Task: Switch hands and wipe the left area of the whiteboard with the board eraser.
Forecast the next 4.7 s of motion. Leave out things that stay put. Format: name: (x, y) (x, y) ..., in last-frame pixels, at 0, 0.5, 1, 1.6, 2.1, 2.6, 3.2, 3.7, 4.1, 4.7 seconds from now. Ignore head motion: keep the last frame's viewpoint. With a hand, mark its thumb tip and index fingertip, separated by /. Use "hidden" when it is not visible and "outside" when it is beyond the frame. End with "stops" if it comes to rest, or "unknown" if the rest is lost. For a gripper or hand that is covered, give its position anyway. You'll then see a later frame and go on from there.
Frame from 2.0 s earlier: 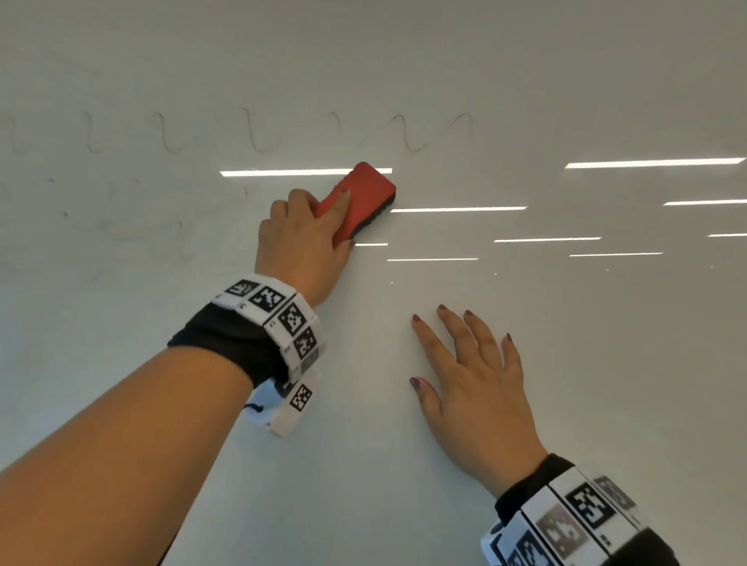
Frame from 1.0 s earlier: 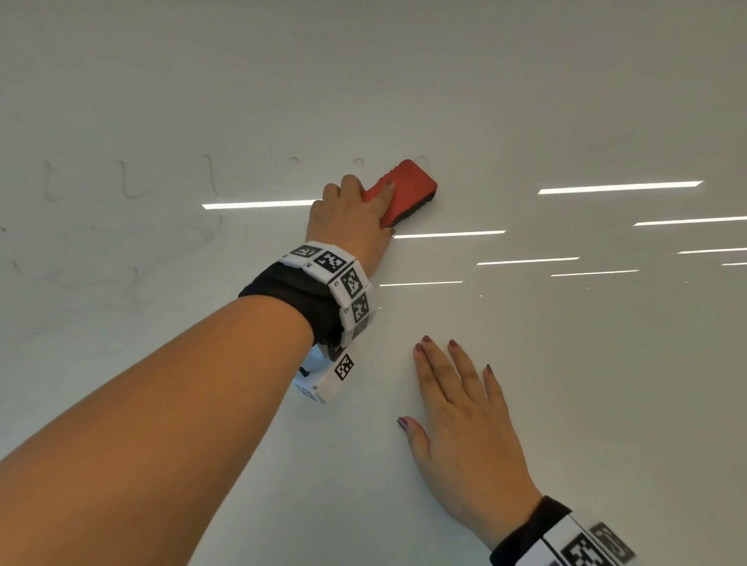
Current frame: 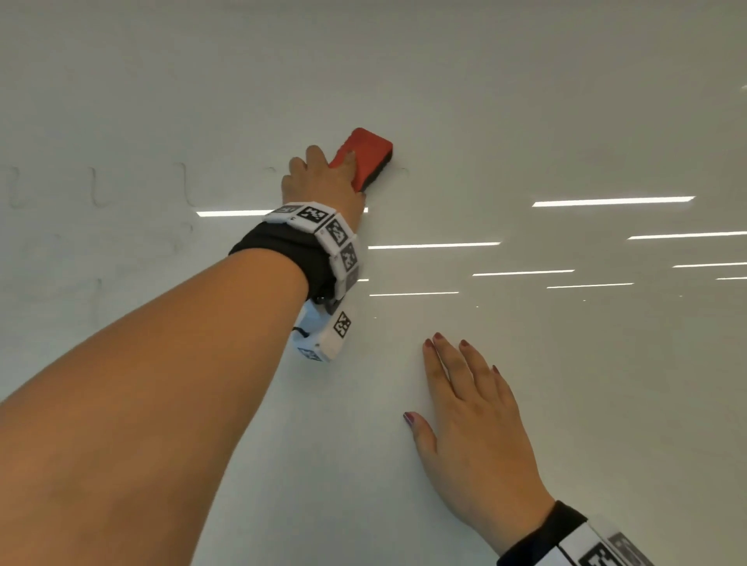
red board eraser: (360, 160) (350, 185) (362, 180) (239, 184) (231, 190) (174, 201) (224, 167) (185, 216) (207, 237) (142, 238)
left hand: (356, 192)/(348, 154) (344, 217)/(340, 174) (360, 213)/(352, 169) (245, 216)/(224, 173) (231, 223)/(220, 178) (179, 234)/(163, 189) (224, 202)/(214, 162) (183, 247)/(175, 200) (203, 270)/(197, 220) (139, 276)/(134, 225)
right hand: (416, 410)/(436, 352) (417, 415)/(436, 355) (414, 426)/(433, 358) (365, 437)/(373, 371) (293, 446)/(291, 376) (273, 445)/(275, 378) (261, 442)/(268, 382) (273, 445)/(268, 381) (265, 451)/(265, 381) (205, 502)/(192, 428)

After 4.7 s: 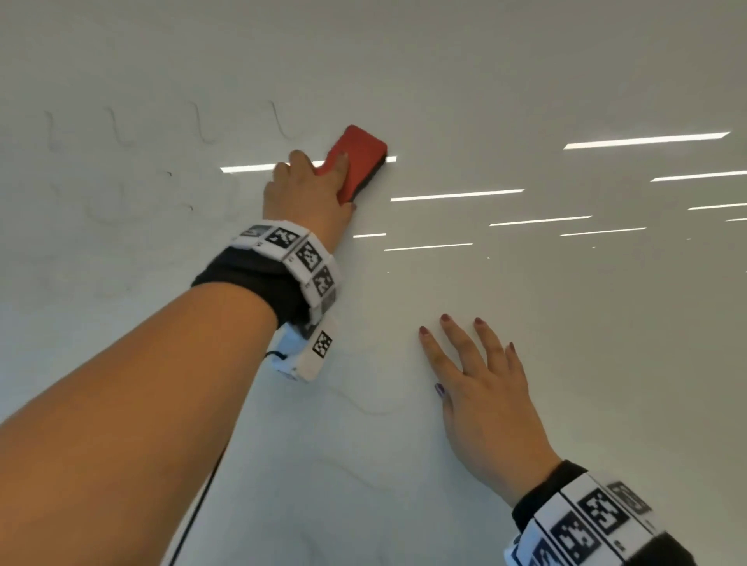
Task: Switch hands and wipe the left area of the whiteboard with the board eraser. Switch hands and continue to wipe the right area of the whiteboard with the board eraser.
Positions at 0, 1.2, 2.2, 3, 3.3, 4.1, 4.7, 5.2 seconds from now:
red board eraser: (349, 166) (298, 276) (339, 315) (379, 376) (348, 478) (346, 549) (361, 465) (350, 463)
left hand: (350, 203)/(337, 153) (293, 325)/(286, 268) (335, 361)/(327, 303) (365, 431)/(362, 364) (329, 538)/(338, 464) outside/(349, 534) (286, 531)/(253, 426) (235, 550)/(209, 437)
right hand: (444, 391)/(432, 331) (451, 396)/(434, 335) (459, 418)/(449, 364) (479, 465)/(450, 398) (485, 474)/(452, 404) (451, 471)/(447, 409) (386, 516)/(373, 453) (361, 517)/(349, 455)

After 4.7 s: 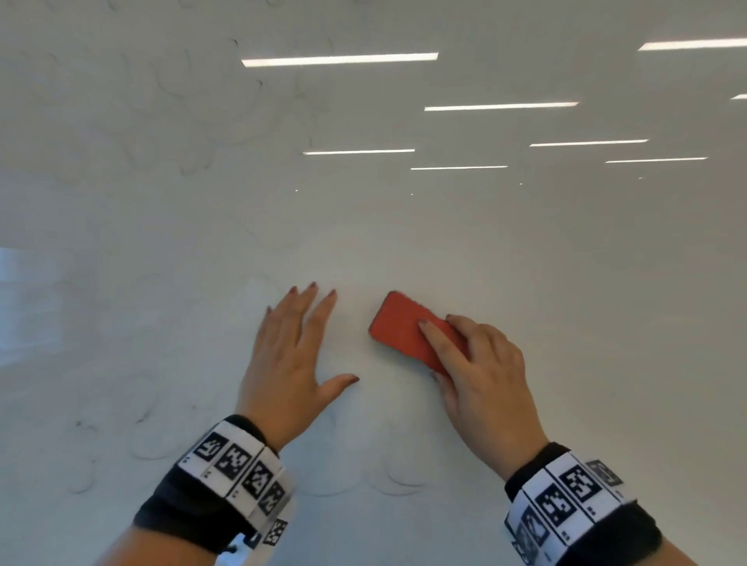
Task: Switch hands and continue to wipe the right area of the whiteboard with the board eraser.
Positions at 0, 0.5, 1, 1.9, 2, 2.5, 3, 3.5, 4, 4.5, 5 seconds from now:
red board eraser: (419, 334) (410, 331) (433, 418) (418, 422) (432, 381) (353, 501) (355, 365) (329, 503) (273, 470) (289, 408) (306, 441)
left hand: (357, 376)/(329, 294) (317, 385)/(288, 302) (318, 381)/(286, 301) (319, 380)/(284, 301) (319, 380)/(284, 300) (318, 381)/(284, 302) (279, 350)/(277, 305) (267, 360)/(269, 308) (261, 354)/(266, 308) (247, 347)/(252, 301) (234, 348)/(239, 300)
right hand: (438, 373)/(432, 323) (417, 373)/(411, 324) (435, 467)/(428, 413) (440, 470)/(413, 419) (448, 427)/(430, 377) (387, 542)/(346, 503) (378, 413)/(352, 358) (362, 540)/(320, 499) (307, 511)/(267, 468) (327, 453)/(282, 405) (340, 486)/(297, 436)

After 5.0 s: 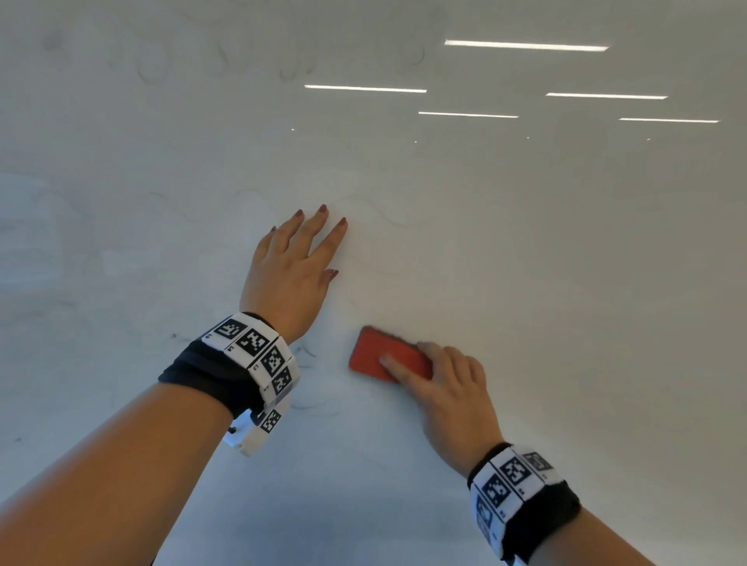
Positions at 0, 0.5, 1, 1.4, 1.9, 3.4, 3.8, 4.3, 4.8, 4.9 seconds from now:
red board eraser: (394, 358) (314, 396) (361, 301) (331, 380) (425, 295) (408, 428) (452, 456) (364, 463) (439, 361) (463, 317)
left hand: (329, 268)/(336, 221) (290, 252)/(294, 205) (291, 255)/(295, 207) (292, 253)/(296, 207) (337, 254)/(337, 203) (363, 360)/(356, 311) (367, 366)/(359, 319) stops
right hand: (426, 397)/(390, 353) (349, 426)/(309, 396) (386, 347)/(356, 297) (367, 410)/(326, 377) (435, 334)/(427, 287) (450, 459)/(406, 428) (492, 481)/(444, 455) (389, 485)/(354, 467) (471, 396)/(438, 359) (479, 359)/(461, 315)

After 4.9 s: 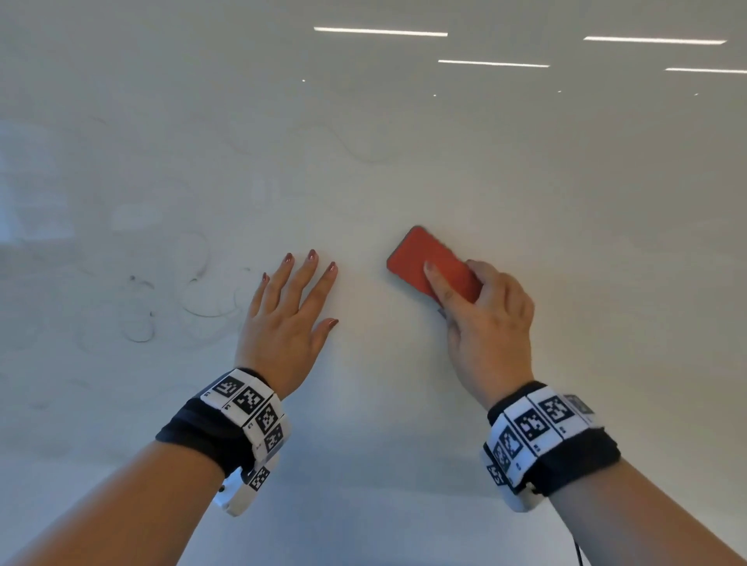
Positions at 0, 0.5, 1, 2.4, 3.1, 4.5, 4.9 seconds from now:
red board eraser: (435, 268) (381, 362) (445, 163) (361, 201) (334, 158) (280, 23) outside
left hand: (330, 317)/(324, 267) (331, 318)/(324, 266) (304, 244)/(286, 185) (301, 250)/(281, 185) (300, 253)/(283, 193) (282, 146)/(253, 85) (281, 145)/(252, 83)
right hand: (451, 315)/(432, 265) (422, 388)/(379, 356) (443, 212)/(448, 156) (379, 242)/(359, 193) (355, 202)/(332, 149) (300, 82)/(285, 12) outside

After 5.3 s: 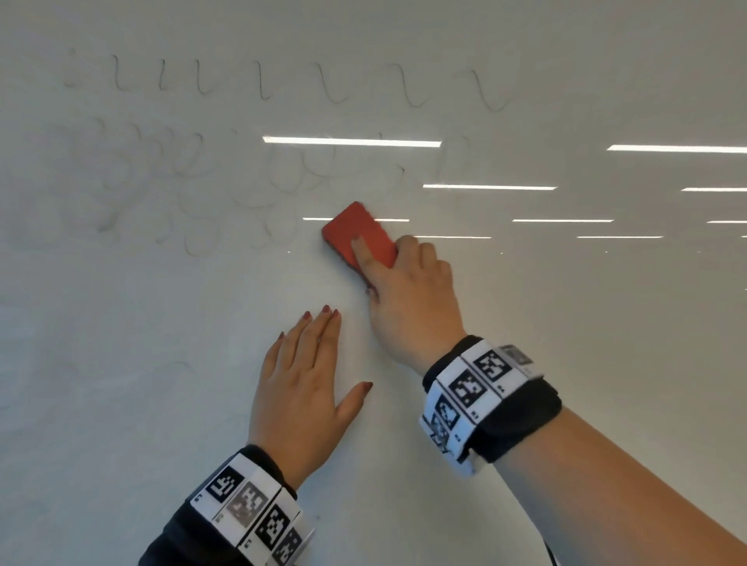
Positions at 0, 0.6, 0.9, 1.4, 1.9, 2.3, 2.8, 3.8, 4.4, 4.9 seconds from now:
red board eraser: (362, 243) (420, 198) (327, 228) (432, 168) (434, 183) (485, 149) (431, 175) (504, 78) (493, 96) (411, 131)
left hand: (362, 380)/(330, 320) (344, 339)/(309, 283) (345, 339)/(311, 283) (365, 326)/(326, 269) (370, 324)/(330, 270) (370, 323)/(330, 270) (374, 321)/(331, 271) (404, 285)/(368, 222) (409, 286)/(371, 220) (413, 287)/(372, 220)
right hand: (375, 283)/(365, 234) (415, 233)/(422, 189) (347, 271)/(336, 232) (432, 202)/(433, 156) (440, 219)/(433, 174) (479, 185)/(488, 140) (447, 211)/(435, 170) (497, 112)/(505, 69) (494, 132)/(498, 88) (420, 161)/(424, 134)

